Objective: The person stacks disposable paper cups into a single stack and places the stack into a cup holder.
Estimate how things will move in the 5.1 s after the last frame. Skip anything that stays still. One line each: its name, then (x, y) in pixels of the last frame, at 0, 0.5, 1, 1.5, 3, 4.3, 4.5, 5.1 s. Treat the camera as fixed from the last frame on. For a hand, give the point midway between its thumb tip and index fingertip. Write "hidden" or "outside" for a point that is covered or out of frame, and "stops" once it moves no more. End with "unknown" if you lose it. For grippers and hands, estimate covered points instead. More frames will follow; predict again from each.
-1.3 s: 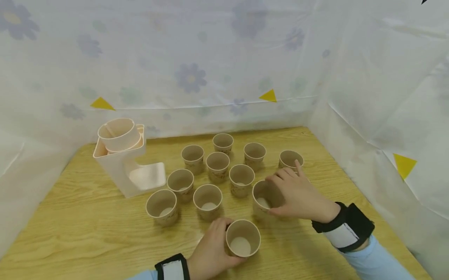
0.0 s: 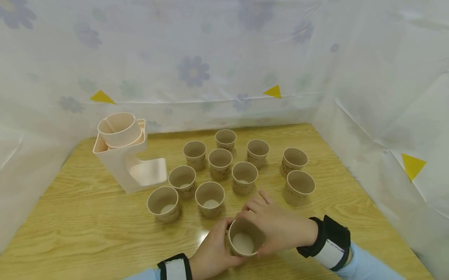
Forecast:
brown paper cup: (299, 187) (298, 187) (297, 187) (284, 187) (246, 233) (248, 232) (248, 234) hidden
brown paper cup: (244, 177) (244, 177) (244, 177) (244, 177) (244, 177) (256, 178) (260, 198) (249, 220)
left hand: (247, 240) (247, 240) (246, 240) (246, 239) (246, 240) (247, 237) (247, 236) (245, 230)
right hand: (250, 238) (272, 187) (302, 183) (289, 183) (249, 233) (261, 174) (265, 191) (253, 219)

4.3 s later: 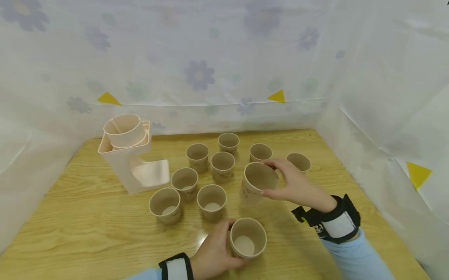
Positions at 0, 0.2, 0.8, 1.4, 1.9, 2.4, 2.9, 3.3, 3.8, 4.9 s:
brown paper cup: (258, 182) (261, 202) (250, 224) (247, 229) (247, 230) (247, 230) (247, 232) hidden hidden hidden
brown paper cup: (298, 163) (298, 163) (298, 163) (298, 163) (294, 168) (295, 167) (268, 196) (253, 218) (247, 224) (247, 228)
right hand: (263, 178) (266, 195) (254, 223) (252, 228) (296, 158) (301, 157) (271, 188) (253, 212) (247, 222) (259, 157)

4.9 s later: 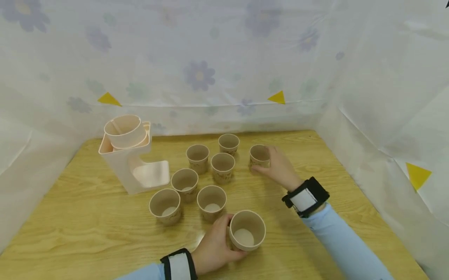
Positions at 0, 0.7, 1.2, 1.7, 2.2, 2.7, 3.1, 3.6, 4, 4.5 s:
brown paper cup: (259, 158) (259, 158) (260, 160) (263, 166) (260, 195) (250, 220) (248, 228) stops
left hand: (246, 235) (246, 235) (246, 235) (246, 235) (246, 234) (246, 234) (246, 235) (247, 235) (226, 215) (222, 199)
right hand: (259, 158) (264, 155) (265, 156) (268, 163) (267, 189) (254, 217) (253, 227) (251, 234) (247, 234) (246, 234)

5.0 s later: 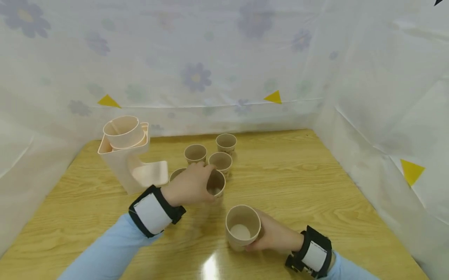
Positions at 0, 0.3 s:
left hand: (219, 185) (226, 179)

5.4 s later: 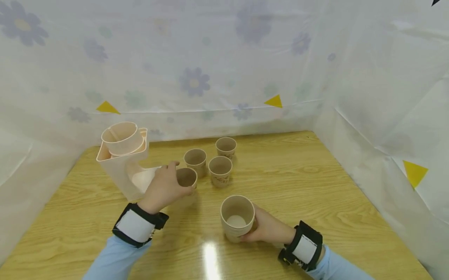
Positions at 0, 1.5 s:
brown paper cup: (185, 184) (241, 209)
left hand: (189, 175) (243, 208)

